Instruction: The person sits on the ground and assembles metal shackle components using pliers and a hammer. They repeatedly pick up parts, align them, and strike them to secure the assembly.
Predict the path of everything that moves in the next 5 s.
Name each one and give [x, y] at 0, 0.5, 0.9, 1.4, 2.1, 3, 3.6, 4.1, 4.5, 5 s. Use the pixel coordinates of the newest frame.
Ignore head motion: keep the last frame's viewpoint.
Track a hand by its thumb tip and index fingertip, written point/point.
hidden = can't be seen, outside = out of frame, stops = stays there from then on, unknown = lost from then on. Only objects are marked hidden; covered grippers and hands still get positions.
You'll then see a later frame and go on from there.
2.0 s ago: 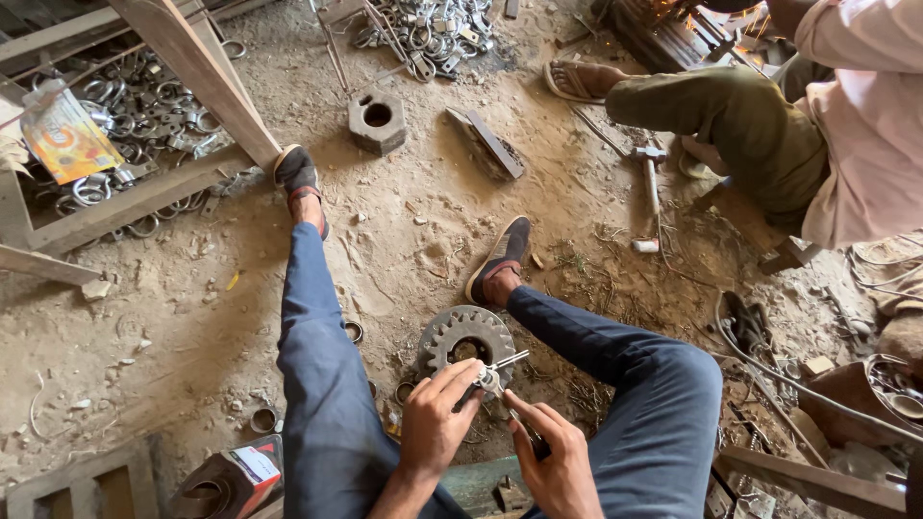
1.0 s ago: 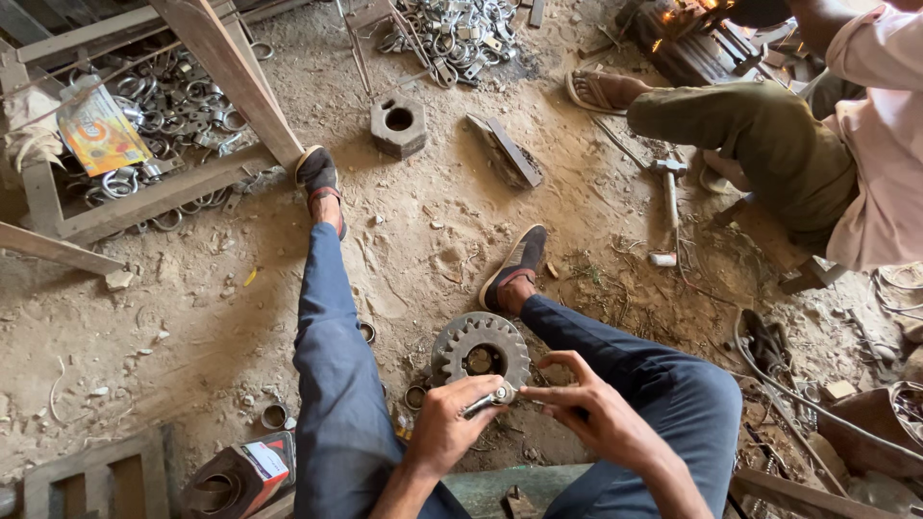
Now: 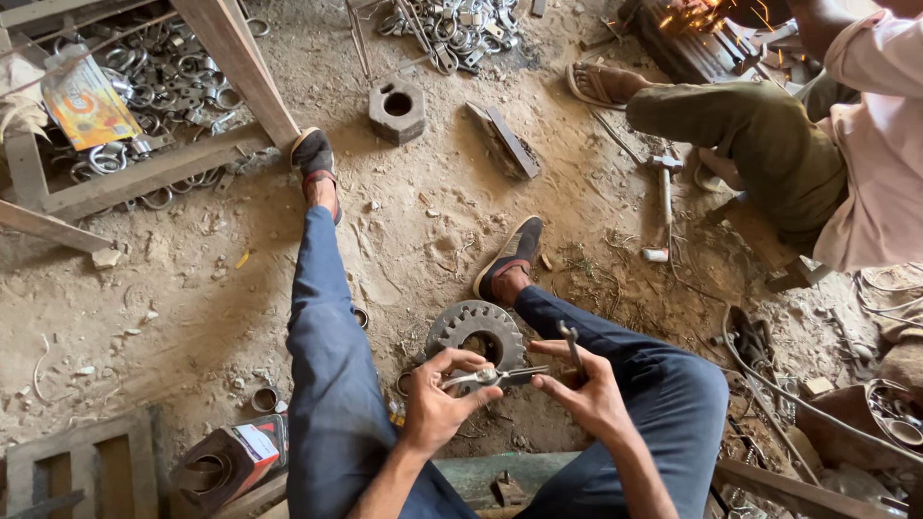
small open-ended wrench: [574, 353] [590, 345] [593, 346] [592, 352] [592, 353] [585, 394] [616, 387] [547, 439] [513, 465] [517, 473]
metal ring shackle with flat plate: [489, 376] [470, 363] [472, 359] [517, 403] [500, 383] [530, 410] [542, 430] [511, 403] [506, 402] [499, 395]
left hand: [499, 391]/[485, 360] [467, 369]/[445, 347] [463, 363]/[447, 340] [505, 398]/[510, 392] [492, 370]/[503, 358] [533, 463]/[549, 439] [540, 467]/[536, 459] [484, 371]/[533, 431] [482, 389]/[521, 424] [470, 379]/[515, 394]
right hand: [537, 383]/[537, 348] [556, 372]/[548, 334] [560, 373]/[551, 333] [557, 362]/[545, 371] [549, 368]/[549, 368] [551, 387]/[563, 382] [573, 381]/[561, 384] [526, 409]/[537, 391] [505, 434]/[503, 409] [513, 454]/[506, 415]

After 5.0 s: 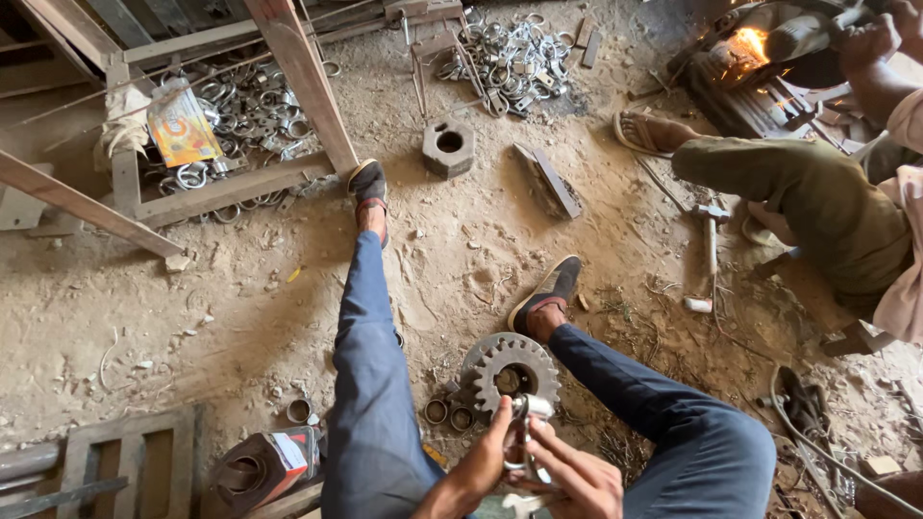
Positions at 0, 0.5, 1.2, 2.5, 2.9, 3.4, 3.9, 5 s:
small open-ended wrench: [542, 500] [595, 414] [592, 439] [559, 459] [516, 482] [531, 484] [637, 469] [538, 443]
metal ring shackle with flat plate: [528, 421] [560, 472] [538, 433] [517, 417] [502, 406] [523, 399] [555, 444] [530, 474]
left hand: [500, 403]/[543, 423] [536, 449]/[556, 513] [517, 410]/[548, 462] [493, 396]/[537, 437] [475, 387]/[525, 409] [496, 382]/[540, 408] [516, 405]/[563, 466] [484, 379]/[529, 416]
right hand: [539, 481]/[534, 439] [579, 418]/[555, 434] [581, 420]/[578, 390] [547, 463]/[529, 425] [523, 491]/[506, 443] [541, 462]/[529, 420] [625, 410]/[614, 396] [518, 465]/[512, 430]

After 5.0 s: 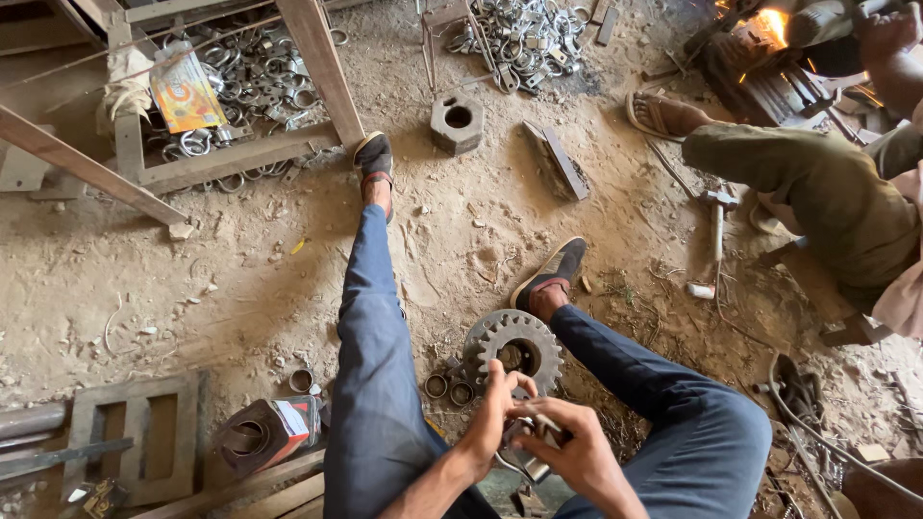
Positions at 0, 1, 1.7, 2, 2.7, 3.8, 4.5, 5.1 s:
small open-ended wrench: [539, 425] [540, 418] [637, 404] [592, 425] [677, 399] [649, 370] [636, 375] [638, 369]
metal ring shackle with flat plate: [529, 456] [523, 460] [562, 424] [549, 416] [630, 355] [641, 330] [630, 322] [586, 347]
left hand: [487, 360]/[530, 398] [532, 385]/[550, 409] [572, 447]/[560, 405] [562, 440]/[555, 407] [480, 343]/[488, 328] [461, 331]/[470, 324] [448, 331]/[450, 314] [452, 330]/[458, 317]
right hand: [518, 446]/[513, 412] [523, 448]/[527, 428] [590, 410]/[597, 397] [572, 434]/[579, 410] [660, 387]/[669, 363] [635, 359]/[647, 348] [621, 363]/[633, 344] [618, 359]/[629, 344]

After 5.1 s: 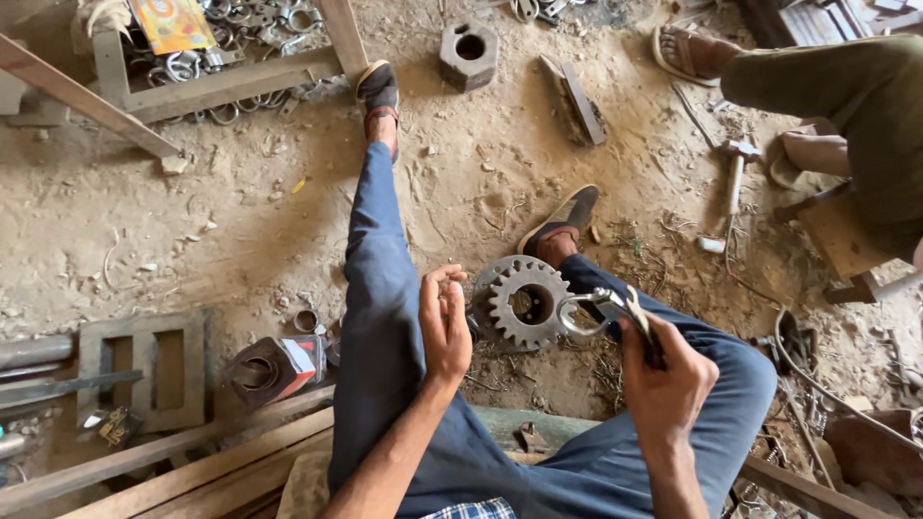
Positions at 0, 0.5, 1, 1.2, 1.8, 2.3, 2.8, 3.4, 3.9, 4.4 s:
small open-ended wrench: [648, 332] [600, 349] [565, 395] [583, 364] [580, 400] [618, 351] [606, 339] [568, 365] [556, 382] [581, 306]
metal ring shackle with flat plate: [594, 307] [548, 357] [518, 403] [530, 398] [524, 424] [607, 299] [577, 306] [513, 387] [538, 342] [524, 351]
left hand: [453, 286]/[459, 272] [454, 287]/[462, 274] [445, 284]/[458, 276] [444, 285]/[457, 278] [446, 284]/[459, 278] [448, 284]/[461, 279] [439, 292]/[452, 285] [439, 295]/[452, 287] [443, 288]/[457, 281] [531, 354]/[539, 343]
right hand: [627, 321]/[639, 306] [586, 348]/[587, 328] [548, 404]/[548, 392] [564, 369]/[564, 355] [558, 409]/[560, 402] [609, 353]/[614, 331] [596, 343]/[603, 317] [553, 373]/[553, 364] [546, 382]/[546, 360] [555, 312]/[553, 301]

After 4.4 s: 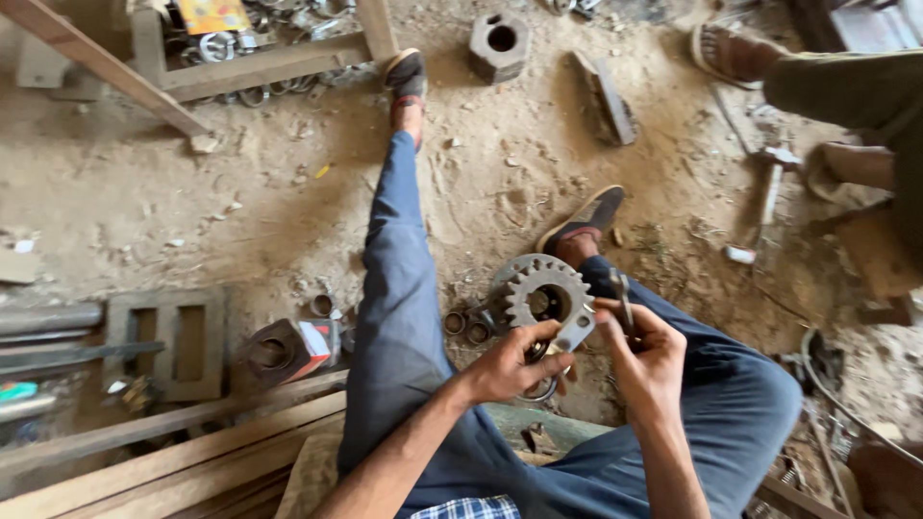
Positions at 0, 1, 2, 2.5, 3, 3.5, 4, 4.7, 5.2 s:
small open-ended wrench: [626, 310] [659, 303] hidden hidden hidden hidden hidden outside [857, 437]
metal ring shackle with flat plate: [558, 346] outside stops
metal ring shackle with flat plate: hidden hidden hidden hidden hidden hidden [419, 150] [686, 434] [637, 494]
left hand: [569, 354]/[576, 342] [363, 321]/[413, 264] [348, 182]/[349, 163] [380, 150]/[373, 131] [370, 144]/[359, 134] [368, 144]/[356, 140] [424, 136]/[417, 141] [682, 398]/[686, 410] [625, 446]/[627, 457]
right hand: [598, 313]/[597, 302] [645, 299]/[638, 285] [613, 330]/[610, 307] [560, 292]/[558, 282] [582, 281]/[582, 276] [580, 276]/[583, 276] [695, 332]/[682, 340] outside [845, 430]/[821, 415]

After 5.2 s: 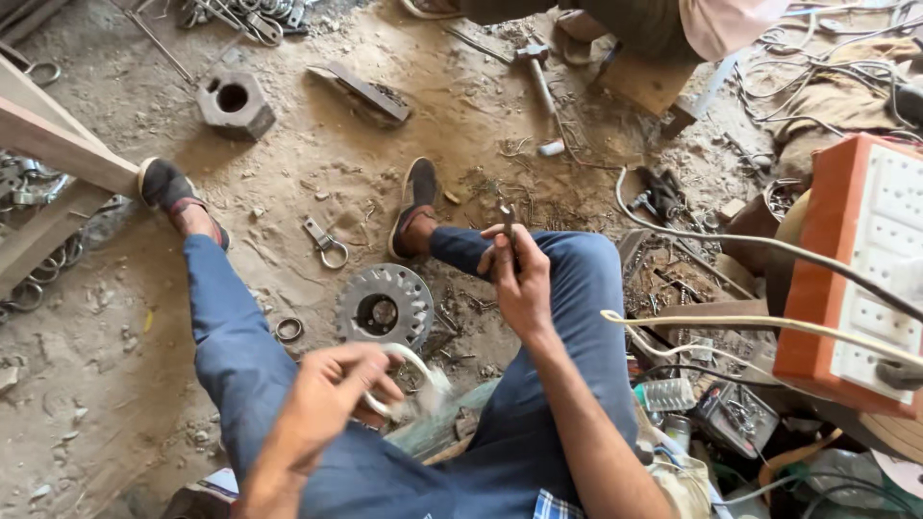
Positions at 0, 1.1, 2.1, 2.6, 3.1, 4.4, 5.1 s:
small open-ended wrench: [509, 235] [509, 217] [499, 214] [503, 210] [500, 212] hidden [446, 280]
metal ring shackle with flat plate: [412, 381] [246, 349] [362, 333] [271, 328] [402, 385] [342, 337] [395, 322]
left hand: [379, 358]/[395, 362] [236, 344]/[237, 336] [356, 331]/[352, 317] [227, 321]/[227, 312] [366, 356]/[377, 347] [287, 339]/[290, 325] [356, 356]/[356, 346]
right hand: [499, 236]/[487, 237] [497, 221]/[483, 223] [489, 220]/[475, 221] [491, 216]/[477, 217] [490, 219]/[476, 219] [450, 258]/[449, 248] [428, 292]/[433, 297]

